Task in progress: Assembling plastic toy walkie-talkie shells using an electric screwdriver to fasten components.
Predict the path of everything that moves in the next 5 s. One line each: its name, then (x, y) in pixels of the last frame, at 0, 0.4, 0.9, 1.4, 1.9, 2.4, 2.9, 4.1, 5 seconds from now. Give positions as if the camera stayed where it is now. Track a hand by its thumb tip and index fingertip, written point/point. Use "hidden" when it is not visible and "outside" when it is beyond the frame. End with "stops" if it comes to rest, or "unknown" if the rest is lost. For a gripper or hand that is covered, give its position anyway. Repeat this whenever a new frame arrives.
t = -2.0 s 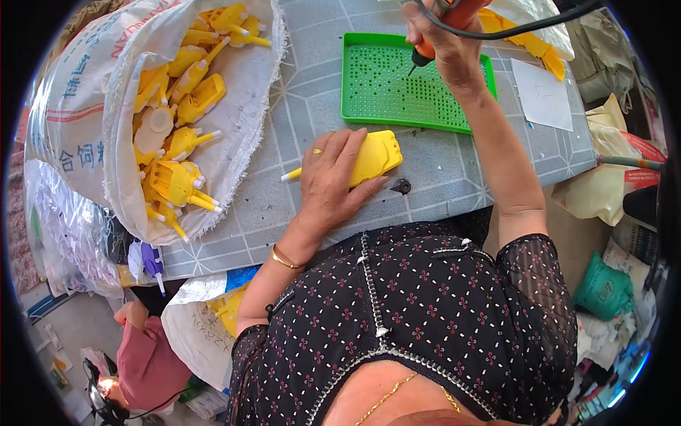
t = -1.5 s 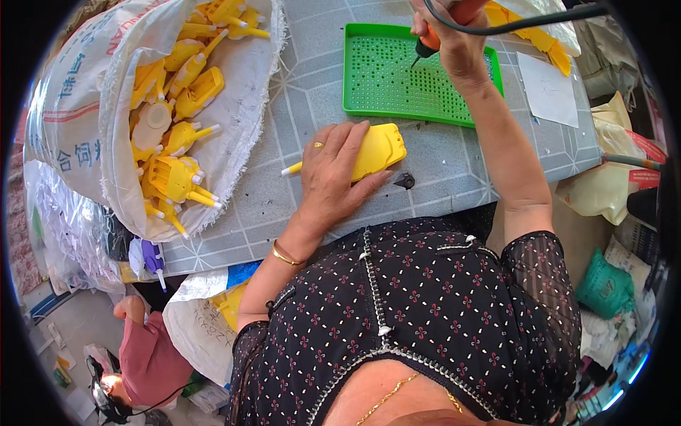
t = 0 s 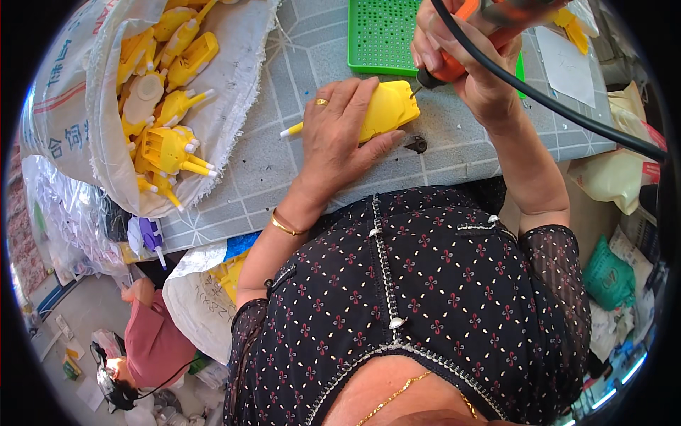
orange electric screwdriver: (484, 27) (500, 34) (508, 36) outside hidden hidden hidden hidden hidden
yellow walkie-talkie shell: (372, 113) (374, 112) (375, 112) (347, 126) (234, 291) hidden hidden hidden hidden
yellow walkie-talkie shell: (193, 60) (193, 60) (193, 60) (193, 60) (194, 59) (197, 113) (324, 102) (338, 111) (321, 117)
left hand: (396, 136)/(376, 82) (396, 134)/(379, 82) (399, 132)/(384, 82) (364, 158)/(334, 98) (246, 309)/(221, 290) (177, 163)/(204, 127) (271, 75)/(330, 68) (294, 85)/(347, 85) (279, 89)/(337, 88)
right hand: (439, 14)/outside (425, 33)/(438, 7) (407, 57)/(424, 22) (503, 8)/outside (221, 50)/(210, 37) (239, 117)/(240, 85) (548, 17)/(544, 20) outside outside

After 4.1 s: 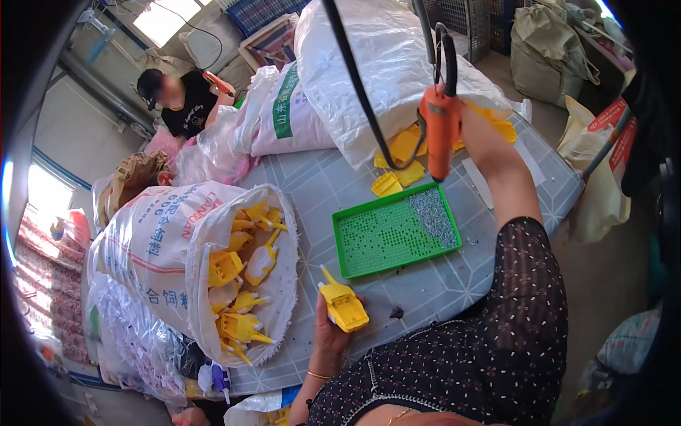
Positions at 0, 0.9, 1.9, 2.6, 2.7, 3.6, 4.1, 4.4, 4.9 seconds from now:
yellow walkie-talkie shell: (343, 305) (337, 307) (328, 311) (344, 305) (355, 306) (350, 310) (336, 298) (342, 307) (341, 311)
yellow battery cover: hidden hidden hidden (498, 217) (459, 273) (352, 298) (355, 294) (352, 314) (354, 316)
pile of yellow battery covers: hidden (433, 142) (424, 172) (426, 165) stops
left hand: (314, 294)/(345, 287) (305, 297)/(340, 290) (296, 304)/(330, 296) (318, 294)/(340, 283) (333, 294)/(355, 281) (328, 297)/(353, 280) (312, 290)/(337, 272) (317, 298)/(341, 279) (326, 297)/(345, 280)
right hand: (441, 90)/(438, 88) (392, 129)/(386, 122) (380, 160)/(374, 147) (502, 203)/(494, 189) (458, 267)/(450, 245) (364, 315)/(342, 286) (368, 316)/(354, 278) (371, 329)/(347, 303) (373, 331)/(348, 317)

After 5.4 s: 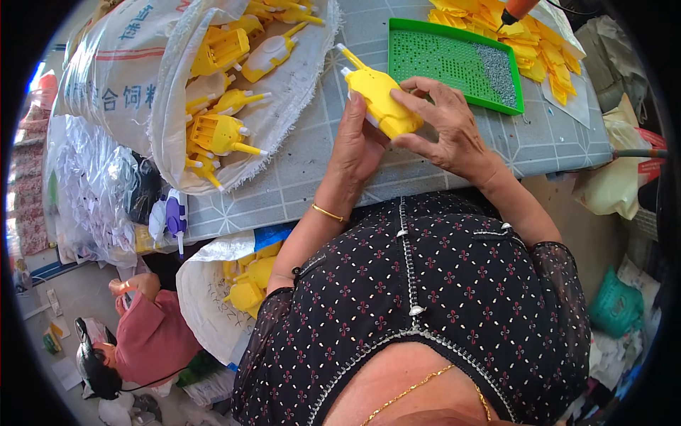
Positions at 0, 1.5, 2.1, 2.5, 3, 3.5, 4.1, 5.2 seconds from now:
orange electric screwdriver: (518, 9) (518, 32) (510, 34) (513, 34) (531, 44) (497, 48) (493, 52) (522, 42)
yellow walkie-talkie shell: (383, 101) (390, 134) (390, 132) (390, 131) (388, 127) (388, 128) (388, 129) (238, 302)
yellow battery cover: (394, 113) (406, 131) (406, 130) (405, 130) (403, 124) (403, 125) (404, 125) (246, 297)
left hand: (353, 91)/(380, 81) (408, 154)/(392, 108) (408, 151)/(392, 107) (408, 152)/(393, 107) (407, 147)/(390, 106) (408, 147)/(391, 106) (408, 147)/(392, 106) (245, 298)/(224, 280)
right hand: (400, 140)/(393, 99) (473, 23)/(485, 18) (469, 26)/(477, 22) (480, 28)/(487, 22) (488, 32)/(490, 26) (447, 50)/(454, 40) (433, 62)/(446, 56) (482, 40)/(486, 33)

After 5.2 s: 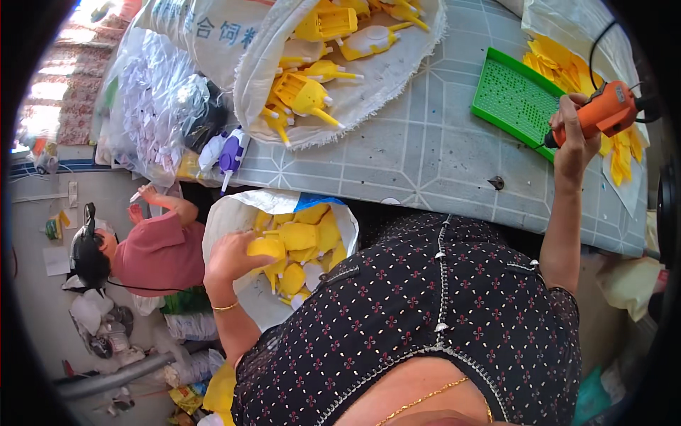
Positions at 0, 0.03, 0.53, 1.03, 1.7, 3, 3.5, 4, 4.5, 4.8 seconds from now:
orange electric screwdriver: (596, 113) (595, 111) (627, 112) (601, 116) stops
yellow walkie-talkie shell: (322, 71) (322, 71) (323, 62) (456, 88) (462, 127) (463, 147) (486, 154) (467, 149) stops
yellow battery cover: hidden hidden hidden hidden hidden (620, 140) (507, 152) (474, 170) (464, 164) (463, 164)
left hand: (269, 251)/(256, 228) (271, 244)/(258, 222) (339, 66)/(333, 62) (425, 58)/(441, 60) (435, 86)/(482, 108) (442, 106)/(480, 128) (461, 110)/(499, 129) (434, 105)/(478, 117) (421, 101)/(476, 116) (421, 101)/(474, 119)
right hand: (562, 99)/(568, 93) (561, 98)/(567, 92) (598, 142)/(623, 135) (461, 117)/(476, 79) (594, 116)/(608, 118) (614, 140)/(619, 130) (524, 177)/(530, 169) (478, 200)/(485, 172) (462, 196)/(481, 167) (457, 195)/(481, 166)

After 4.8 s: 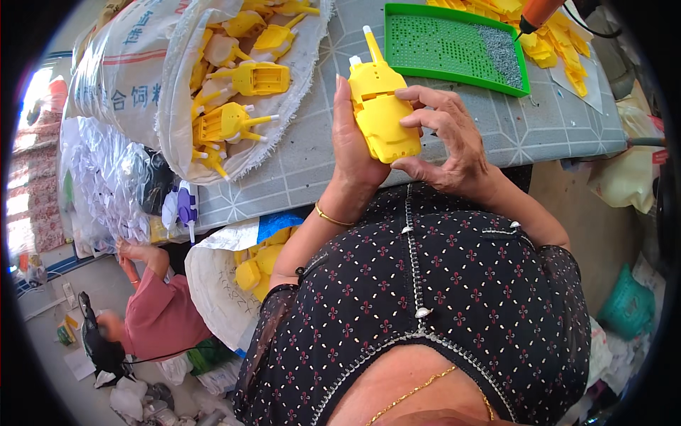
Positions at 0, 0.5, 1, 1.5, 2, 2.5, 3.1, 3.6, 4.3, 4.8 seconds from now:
orange electric screwdriver: (541, 13) (541, 13) (541, 13) (541, 13) (541, 13) (541, 13) outside outside outside (504, 0)
yellow walkie-talkie shell: (384, 110) (390, 109) (375, 98) (385, 112) (393, 110) stops
yellow battery cover: (389, 127) (395, 125) (386, 110) (403, 110) (408, 104) stops
left hand: (325, 82)/(386, 76) (333, 81)/(394, 79) (330, 83)/(369, 67) (398, 124)/(375, 89) (411, 127)/(392, 86) stops
right hand: (398, 161)/(408, 120) (401, 159)/(411, 114) (398, 143)/(399, 98) (422, 127)/(414, 92) (479, 123)/(480, 90) unknown

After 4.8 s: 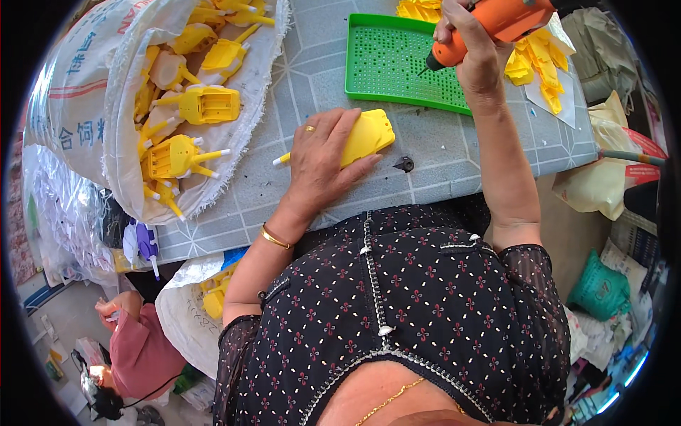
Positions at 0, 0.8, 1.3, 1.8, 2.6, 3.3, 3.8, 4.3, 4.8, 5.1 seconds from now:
orange electric screwdriver: (495, 23) (482, 23) (505, 43) (496, 54) (496, 57) (507, 65) (491, 65) (500, 41) (515, 9) (496, 0)
yellow walkie-talkie shell: (354, 138) (355, 138) (353, 139) (351, 141) (353, 140) (354, 140) (356, 139) (336, 146) (221, 317) (226, 324)
yellow battery cover: (370, 132) (371, 132) (369, 133) (367, 135) (368, 134) (370, 134) (373, 134) (355, 139) (228, 312) (227, 320)
left hand: (372, 158)/(357, 112) (372, 158)/(358, 110) (375, 158)/(358, 112) (374, 157)/(358, 111) (377, 158)/(359, 113) (376, 157)/(360, 113) (379, 157)/(364, 112) (366, 154)/(349, 112) (237, 317)/(216, 302) (227, 271)/(213, 252)
right hand: (451, 4)/outside (430, 12)/(443, 10) (451, 17)/(459, 15) (425, 51)/(436, 42) (419, 54)/(429, 56) (432, 57)/(443, 63) (424, 102)/(431, 93) (460, 72)/(440, 48) (422, 80)/(442, 53) (225, 96)/(227, 80)

